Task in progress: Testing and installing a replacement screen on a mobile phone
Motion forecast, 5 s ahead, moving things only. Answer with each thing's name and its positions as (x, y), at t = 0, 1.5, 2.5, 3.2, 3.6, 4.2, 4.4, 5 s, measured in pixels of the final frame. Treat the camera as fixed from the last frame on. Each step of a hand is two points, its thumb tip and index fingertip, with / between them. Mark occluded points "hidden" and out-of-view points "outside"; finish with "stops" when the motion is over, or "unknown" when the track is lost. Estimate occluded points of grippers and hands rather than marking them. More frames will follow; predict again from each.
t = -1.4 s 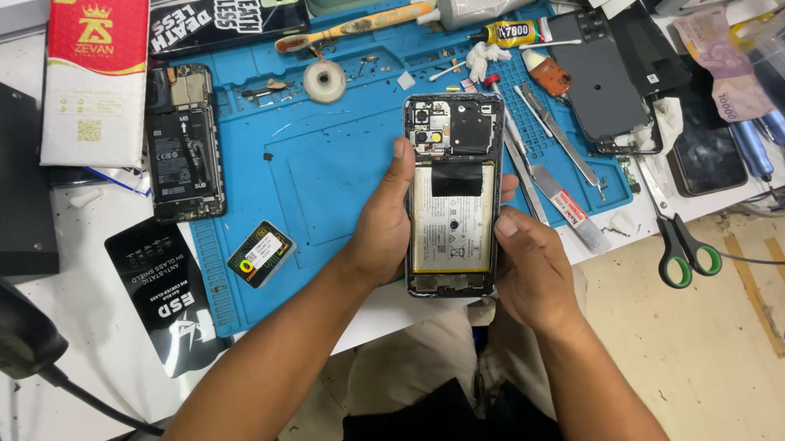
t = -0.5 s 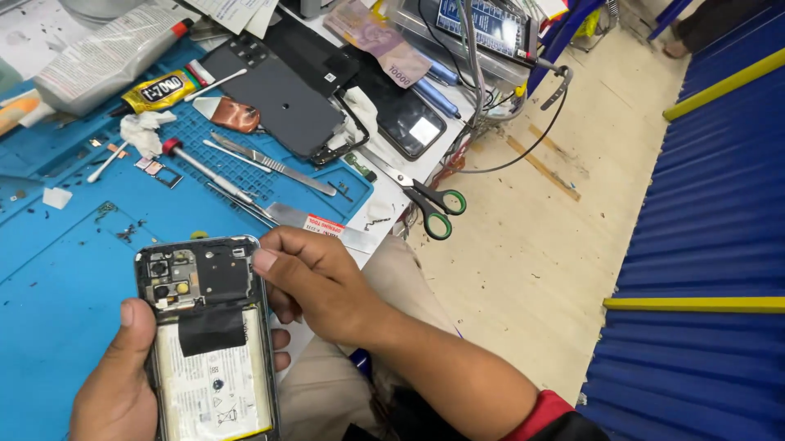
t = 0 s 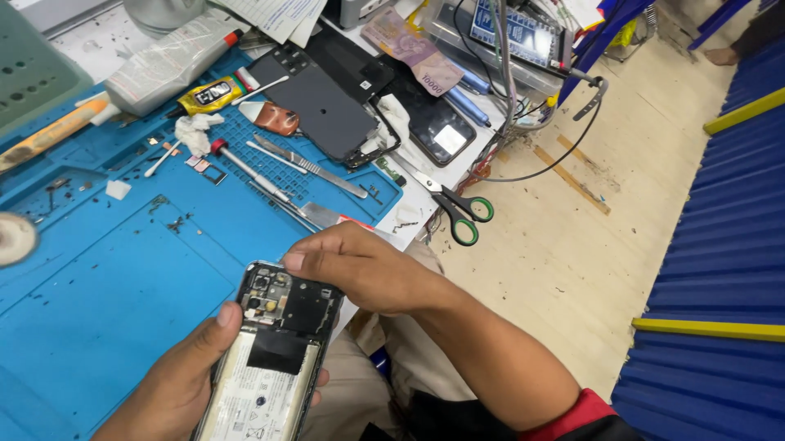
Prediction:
Vivo smartphone with back cover removed: (272, 365) (257, 242) (265, 227) (308, 246) (273, 261) (272, 267) (273, 283) (236, 329)
left hand: (254, 274)/(324, 313) (137, 275)/(213, 259) (188, 272)/(231, 252) (254, 309)/(290, 270) (261, 291)/(276, 259) (262, 306)/(261, 270) (215, 309)/(257, 277) (142, 308)/(167, 224)
right hand: (297, 243)/(310, 274) (307, 297)/(301, 233) (298, 279)/(298, 214) (308, 296)/(306, 213) (257, 314)/(278, 210) (261, 328)/(265, 212) (261, 370)/(246, 221) (251, 394)/(216, 284)

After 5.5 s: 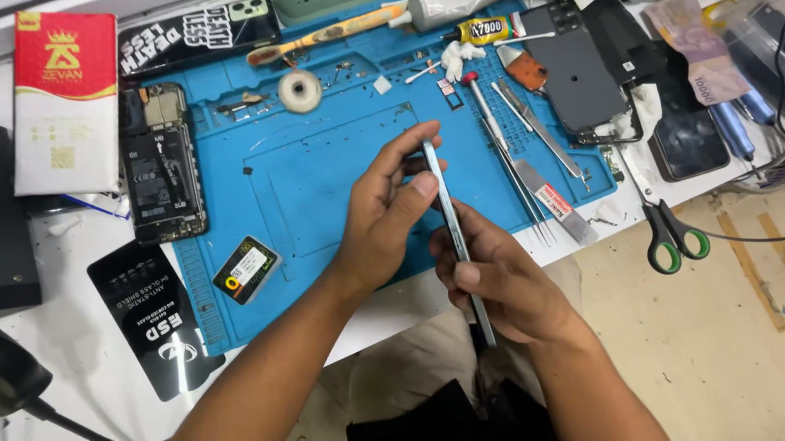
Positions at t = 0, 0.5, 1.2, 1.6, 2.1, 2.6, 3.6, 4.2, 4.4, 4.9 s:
Vivo smartphone with back cover removed: (456, 241) (465, 237) (452, 200) (464, 228) (460, 242) (460, 253) (471, 266) (477, 264) (481, 263) (481, 257)
left hand: (427, 179)/(434, 127) (441, 181)/(436, 127) (454, 251)/(479, 206) (466, 270)/(508, 225) (468, 278)/(494, 256) (481, 292)/(503, 257) (485, 307)/(501, 273) (488, 305)/(505, 276) (488, 306)/(503, 284) (487, 304)/(517, 249)
right hand: (465, 268)/(426, 195) (478, 241)/(434, 241) (468, 246)/(458, 172) (476, 211)/(475, 159) (464, 228)/(455, 207) (474, 234)/(461, 207) (484, 251)/(479, 242) (494, 250)/(483, 241) (499, 245)/(487, 240) (505, 233)/(483, 236)

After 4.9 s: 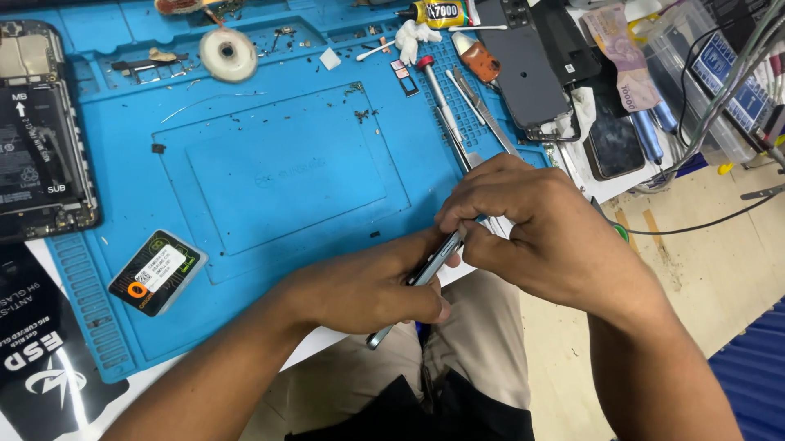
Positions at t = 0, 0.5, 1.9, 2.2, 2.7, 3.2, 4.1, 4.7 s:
Vivo smartphone with back cover removed: (437, 257) (432, 260) (426, 256) (422, 257) (435, 249) (428, 218) (403, 189) (386, 175)
left hand: (443, 308)/(469, 247) (441, 301)/(460, 279) (435, 295)/(444, 283) (432, 295)/(443, 288) (432, 293)/(460, 269) (429, 263)/(467, 223) (423, 230)/(430, 148) (405, 213)/(413, 151)
right hand: (463, 233)/(440, 235) (446, 257)/(441, 227) (444, 259)/(428, 218) (443, 241)/(437, 215) (502, 206)/(481, 197) (558, 298)/(544, 311) (489, 264)/(464, 265) (466, 294)/(459, 291)

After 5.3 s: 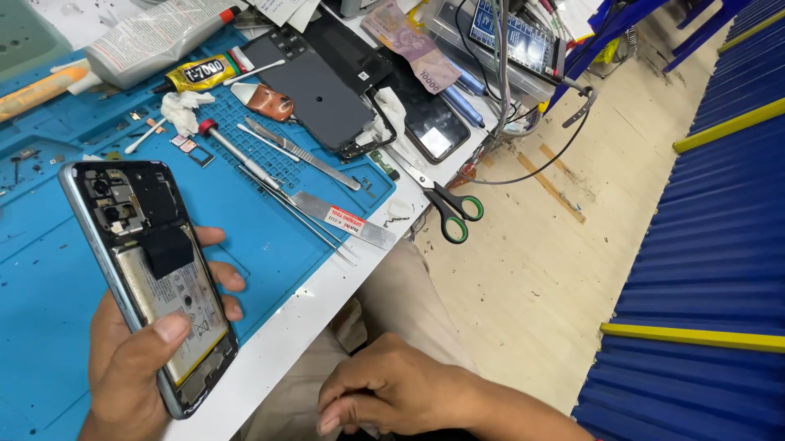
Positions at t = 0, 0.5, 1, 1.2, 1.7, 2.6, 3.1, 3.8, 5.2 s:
Vivo smartphone with back cover removed: (157, 279) (154, 284) (132, 273) (92, 273) (146, 261) (218, 245) (237, 240) (235, 260) (134, 259)
left hand: (180, 311)/(183, 218) (184, 313)/(184, 232) (191, 280)/(57, 217) (190, 275)/(13, 238) (105, 332)/outside (202, 275)/(106, 214) (207, 259)/(133, 207) (242, 276)/(132, 224) (141, 278)/(173, 205)
right hand: (324, 425)/(322, 417) (262, 324)/(284, 327) (192, 295)/(176, 234) (158, 286)/(81, 270) (219, 254)/(136, 238) (274, 221)/(191, 251) (283, 232)/(203, 244) (278, 256)/(192, 294) (235, 285)/(207, 251)

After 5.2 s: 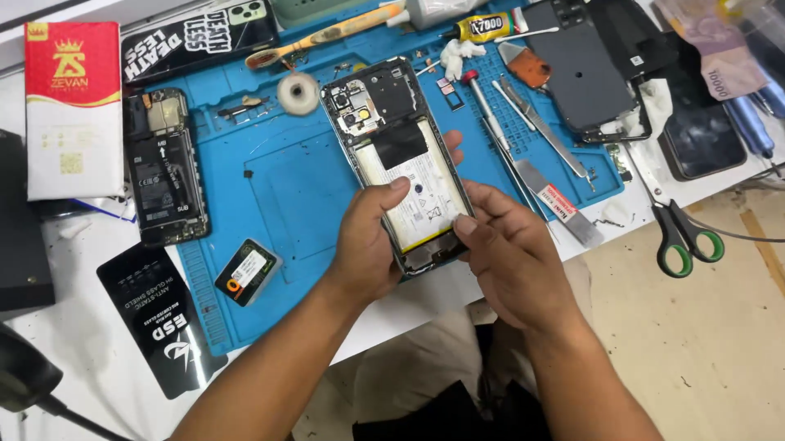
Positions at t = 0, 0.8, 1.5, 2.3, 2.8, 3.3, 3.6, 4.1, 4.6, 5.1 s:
Vivo smartphone with back cover removed: (400, 167) (465, 257) (462, 300) (438, 263) (428, 256) (430, 265) (427, 270) (437, 260) (452, 261) (444, 268)
left hand: (408, 182)/(440, 134) (352, 144)/(454, 177) (503, 281)/(498, 290) (456, 221)/(476, 214) (441, 232)/(460, 234) (438, 252)/(456, 247) (433, 258)/(445, 245) (451, 237)/(467, 243) (477, 235)/(491, 237) (480, 244)/(490, 248)
right hand: (463, 218)/(442, 182) (533, 245)/(506, 213) (544, 232)/(503, 211) outside unknown

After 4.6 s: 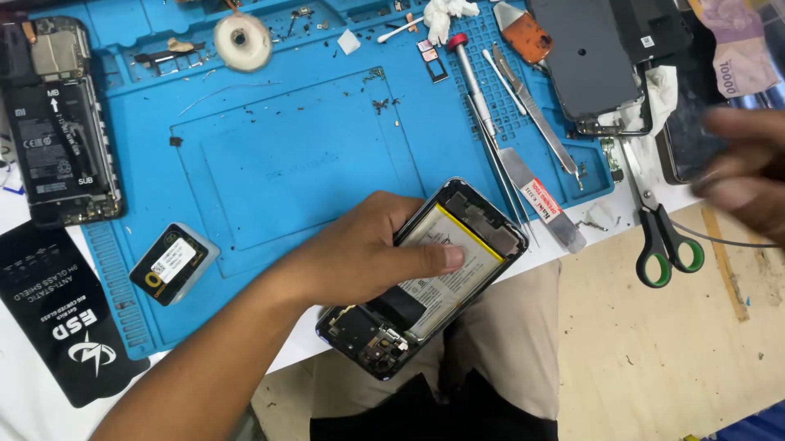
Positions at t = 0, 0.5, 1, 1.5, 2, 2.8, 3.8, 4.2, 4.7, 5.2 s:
Vivo smartphone with back cover removed: (424, 279) (414, 285) (415, 288) (415, 288) (414, 290) (416, 295) (421, 295) (418, 298) stops
left hand: (457, 255)/(471, 250) (459, 262)/(469, 263) (460, 264)/(461, 271) (461, 263)/(439, 275) (459, 266)/(438, 276) (461, 268)/(439, 282) (467, 268)/(442, 282) (465, 271)/(440, 285) (462, 273)/(426, 282) (464, 268)/(452, 280)
right hand: (676, 208)/(672, 123) (526, 252)/(512, 247) (502, 245)/(490, 244) (487, 240)/(487, 256) (486, 243)/(484, 253) (486, 246)/(491, 238) (487, 267)/(495, 185) (477, 245)/(468, 230) (468, 234)/(488, 247) (481, 241)/(471, 231)

